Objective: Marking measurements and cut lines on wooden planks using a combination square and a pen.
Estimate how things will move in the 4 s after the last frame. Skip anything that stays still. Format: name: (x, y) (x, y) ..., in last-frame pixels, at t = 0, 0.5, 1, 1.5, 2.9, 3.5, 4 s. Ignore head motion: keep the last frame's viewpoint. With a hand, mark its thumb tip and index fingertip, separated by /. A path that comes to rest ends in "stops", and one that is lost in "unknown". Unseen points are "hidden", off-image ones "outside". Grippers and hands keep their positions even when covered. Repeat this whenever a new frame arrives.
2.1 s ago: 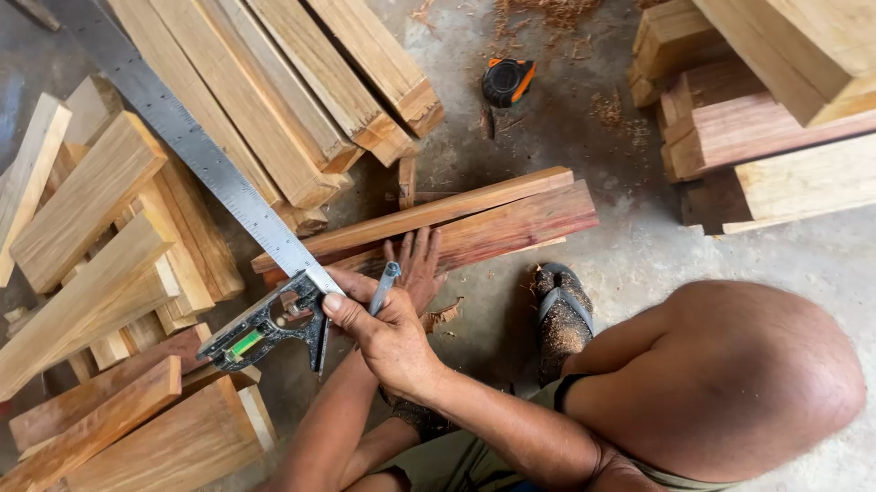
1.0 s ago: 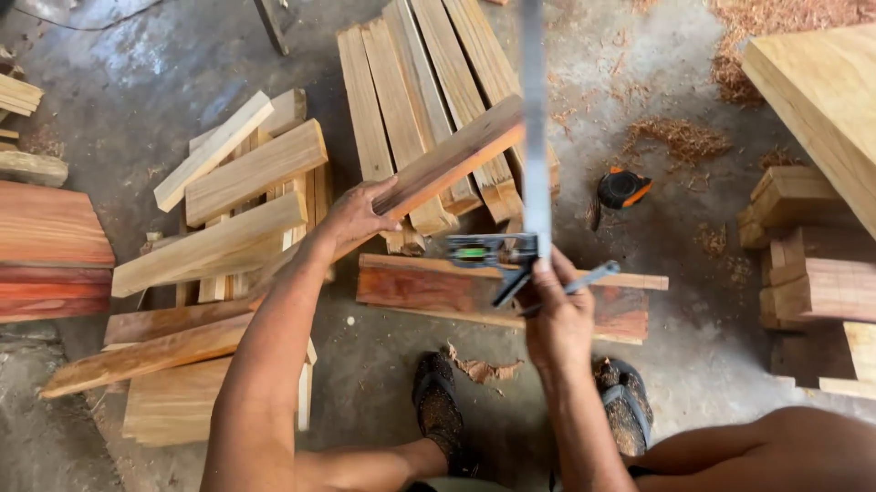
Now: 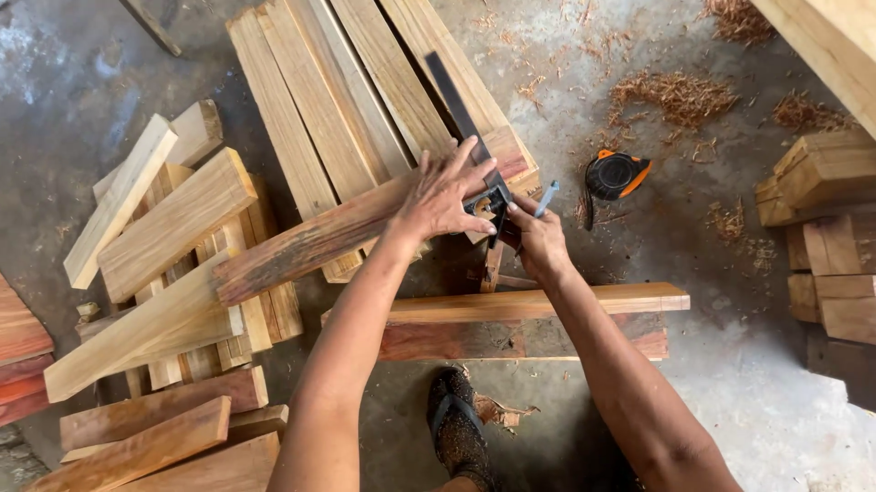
combination square: (479, 171) (484, 160) (481, 157) (484, 159) (485, 155) stops
blue pen: (543, 204) (542, 206) (540, 207) (540, 207) (521, 126) (511, 140) (567, 177)
left hand: (491, 239)/(492, 160) (473, 228)/(495, 176) (471, 224)/(495, 176) stops
right hand: (512, 206)/(506, 194) (512, 201)/(506, 184) (513, 204)/(504, 184) (513, 203)/(501, 185) (505, 132)/(497, 122) (504, 146)/(494, 139) (539, 197)/(537, 193)

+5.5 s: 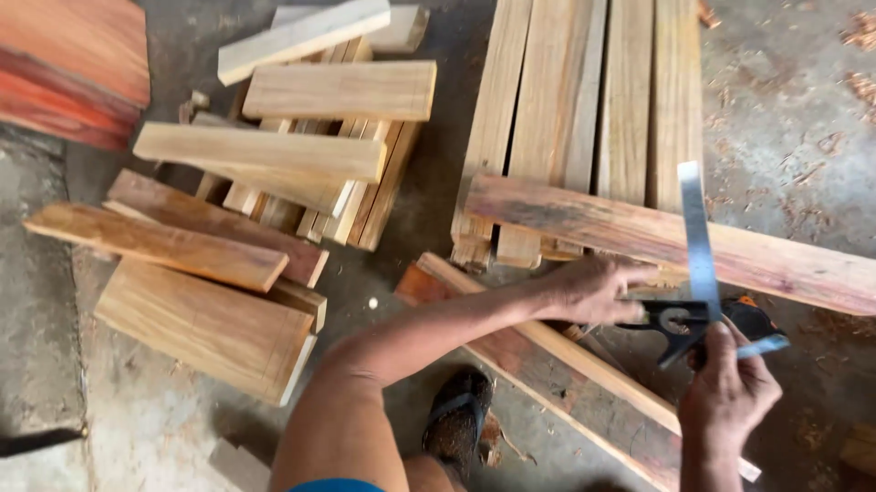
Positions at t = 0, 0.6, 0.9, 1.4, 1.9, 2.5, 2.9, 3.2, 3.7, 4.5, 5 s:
combination square: (699, 280) (514, 228) (502, 223) (518, 175) (516, 173) (519, 166) stops
blue pen: (753, 348) (578, 263) (528, 272) (552, 240) (567, 237) (571, 232) (578, 229) (579, 229) (578, 228) (579, 225) (604, 148)
plank with one reddish and one orange face: (671, 239) (671, 239) (671, 239) (675, 230) (683, 229) (686, 222) (686, 217) (686, 217) (685, 214) (680, 213) (649, 207)
left hand: (633, 313)/(651, 273) (530, 270)/(538, 243) (488, 284)/(497, 283) (548, 235)/(560, 193) (556, 226)/(572, 192) (559, 222)/(572, 188) (563, 220)/(575, 185) (563, 217)/(577, 186) (566, 218)/(578, 184) (566, 218)/(578, 183) (556, 212)/(576, 180)
right hand: (720, 328)/(714, 318) (551, 282)/(553, 254) (522, 273)/(522, 248) (545, 248)/(551, 217) (554, 251)/(557, 220) (557, 247)/(563, 216) (564, 246)/(570, 215) (565, 244)/(570, 214) (567, 242)/(572, 214) (566, 243)/(571, 213) (592, 173)/(593, 175)

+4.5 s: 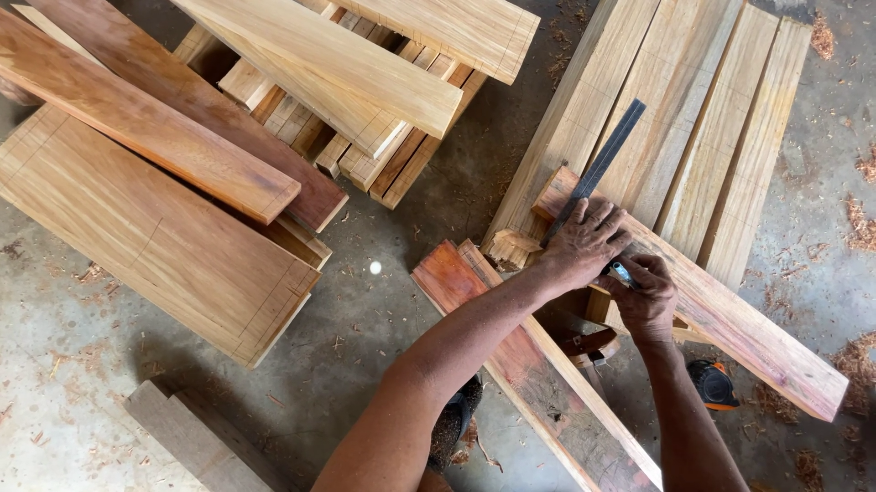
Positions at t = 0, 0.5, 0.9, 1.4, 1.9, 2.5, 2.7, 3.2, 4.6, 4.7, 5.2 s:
combination square: (586, 186) (582, 184) (597, 153) (594, 156) (576, 181) (589, 207) (695, 336) (799, 410) (660, 328) (654, 324) (674, 305)
blue pen: (620, 272) (688, 215) (598, 172) (571, 185) (559, 207) (674, 386) (633, 391) (771, 450) (671, 393) (664, 386) (661, 372)
plank with one reddish and one orange face: (688, 290) (668, 273) (687, 292) (673, 290) (666, 280) (731, 309) (731, 309) (731, 309) (731, 309) (731, 309) (701, 288)
left hand: (604, 258)/(631, 231) (595, 248)/(630, 228) (590, 255)/(626, 232) (603, 247)/(613, 231) (616, 234)/(612, 233) (609, 270)/(627, 265) (719, 369)/(744, 334) (690, 390)/(733, 316) (592, 275)/(562, 299) (651, 319)/(621, 291) (618, 348)/(670, 326)
right hand: (599, 283)/(617, 257) (666, 232)/(659, 233) (586, 171)/(587, 169) (563, 181)/(565, 177) (552, 206)/(555, 212) (667, 376)/(660, 368) (666, 370)/(642, 360) (756, 435)/(755, 414) (655, 380)/(654, 365) (652, 368)/(651, 355) (653, 358)/(651, 347)

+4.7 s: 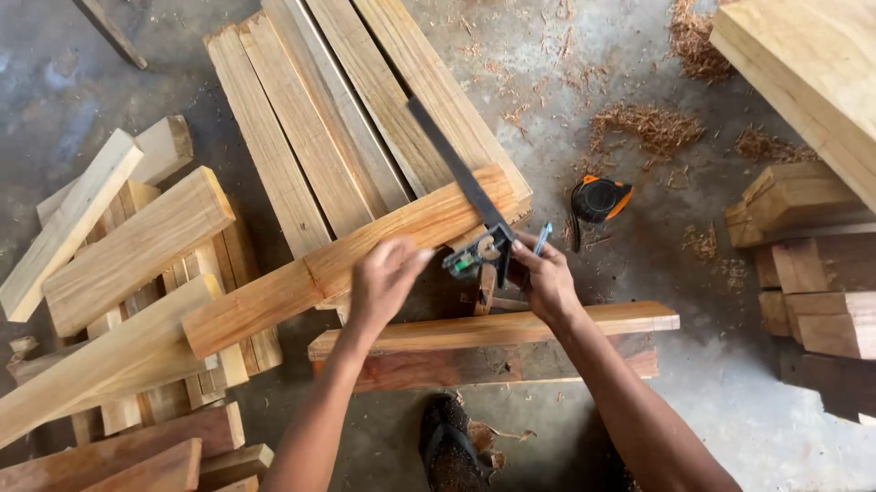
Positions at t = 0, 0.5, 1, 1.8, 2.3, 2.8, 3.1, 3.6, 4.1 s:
combination square: (482, 216) (481, 183) (484, 180) (478, 186) (479, 184) (481, 186) (485, 187) (291, 258) (306, 297)
blue pen: (541, 242) (537, 229) (533, 226) (548, 218) (536, 176) (515, 168) (544, 199) (503, 189) (464, 180)
plank with one reddish and one orange face: (349, 260) (377, 237) (393, 227) (392, 227) (387, 232) (381, 233) (379, 238) (351, 254) (400, 218)
left hand: (424, 257)/(411, 247) (484, 260)/(495, 201) (485, 248)/(492, 206) (475, 251)/(485, 210) (478, 252)/(485, 211) (478, 252)/(490, 210) (479, 252)/(492, 211) (320, 279)/(323, 272) (309, 326)/(330, 314)
right hand: (517, 244)/(510, 233) (517, 230)/(511, 223) (518, 227)/(507, 210) (539, 212)/(519, 208) (518, 170)/(513, 162) (501, 173)/(494, 161) (529, 215)/(522, 207) (406, 289)/(383, 230) (479, 213)/(446, 163)

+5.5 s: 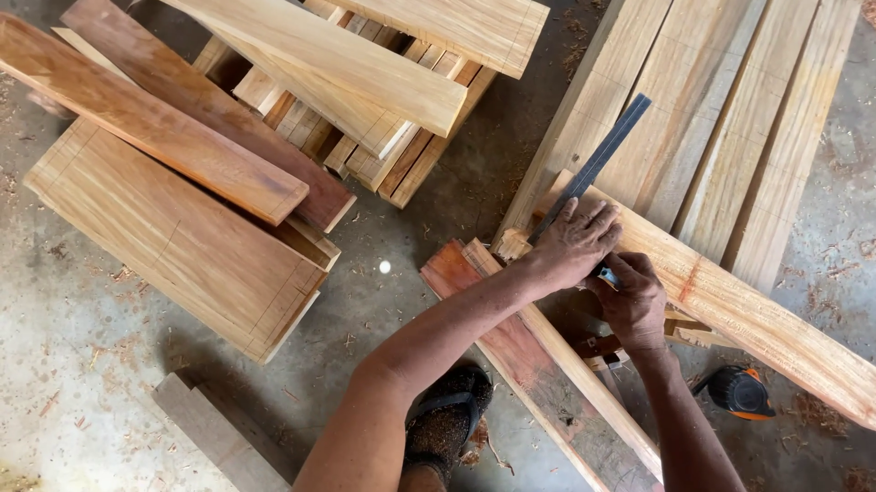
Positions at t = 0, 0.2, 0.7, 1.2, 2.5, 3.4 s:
combination square: (579, 186) (573, 185) (571, 183) (572, 182) (595, 163) (597, 136)
blue pen: (606, 275) (610, 274) (610, 274) (611, 274) hidden (568, 167)
plank with one reddish and one orange face: (705, 290) (704, 292) (690, 294) (690, 296) (643, 262) (713, 292)
left hand: (589, 272)/(619, 224) (587, 284)/(617, 230) (597, 277)/(619, 229) (596, 259)/(617, 230) (602, 237)/(624, 225) (591, 239)/(617, 224)
right hand: (580, 283)/(595, 256) (583, 281)/(602, 249) (588, 279)/(606, 247) (588, 277)/(605, 246) (664, 186)/(648, 204) (554, 172)/(569, 162)

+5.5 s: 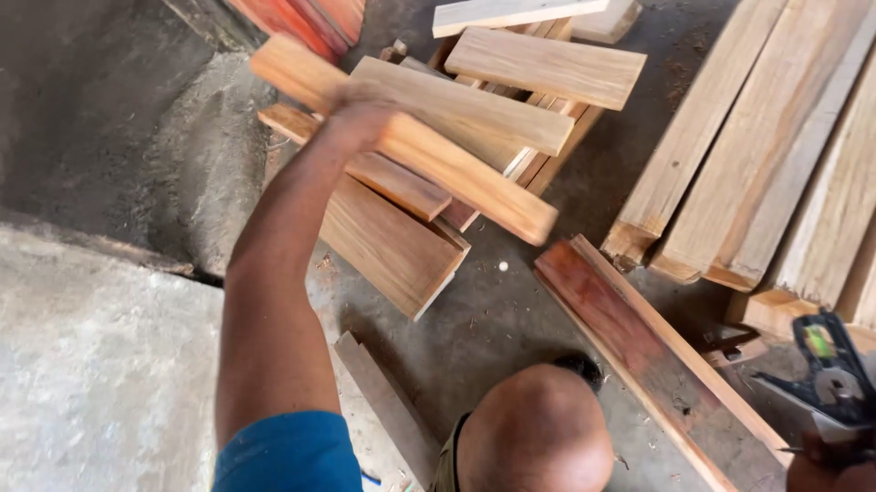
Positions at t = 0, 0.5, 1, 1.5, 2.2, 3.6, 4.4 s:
combination square: (825, 383) outside outside outside outside stops
blue pen: (808, 452) outside hidden hidden hidden (871, 428) outside
plank with one reddish and one orange face: (404, 141) (464, 136) stops
orange-brown plank: (680, 348) (680, 348) (680, 348) (730, 347) (694, 346) (657, 279) (723, 194)
red plank with gray patch: (650, 369) (650, 369) (650, 369) (650, 369) (650, 369) (650, 369) (634, 348)
wooden marking gauge: (732, 347) (732, 347) (732, 347) (732, 347) (732, 347) (856, 393) (854, 401)
left hand: (389, 141)/(405, 115) (546, 172)/(576, 140) (641, 304)/(652, 314) (644, 278)/(651, 284) (680, 351)/(696, 332) (634, 269)/(649, 245) (661, 184)/(696, 148)
right hand: outside/(867, 441) outside outside outside outside outside (785, 486)/(815, 484)

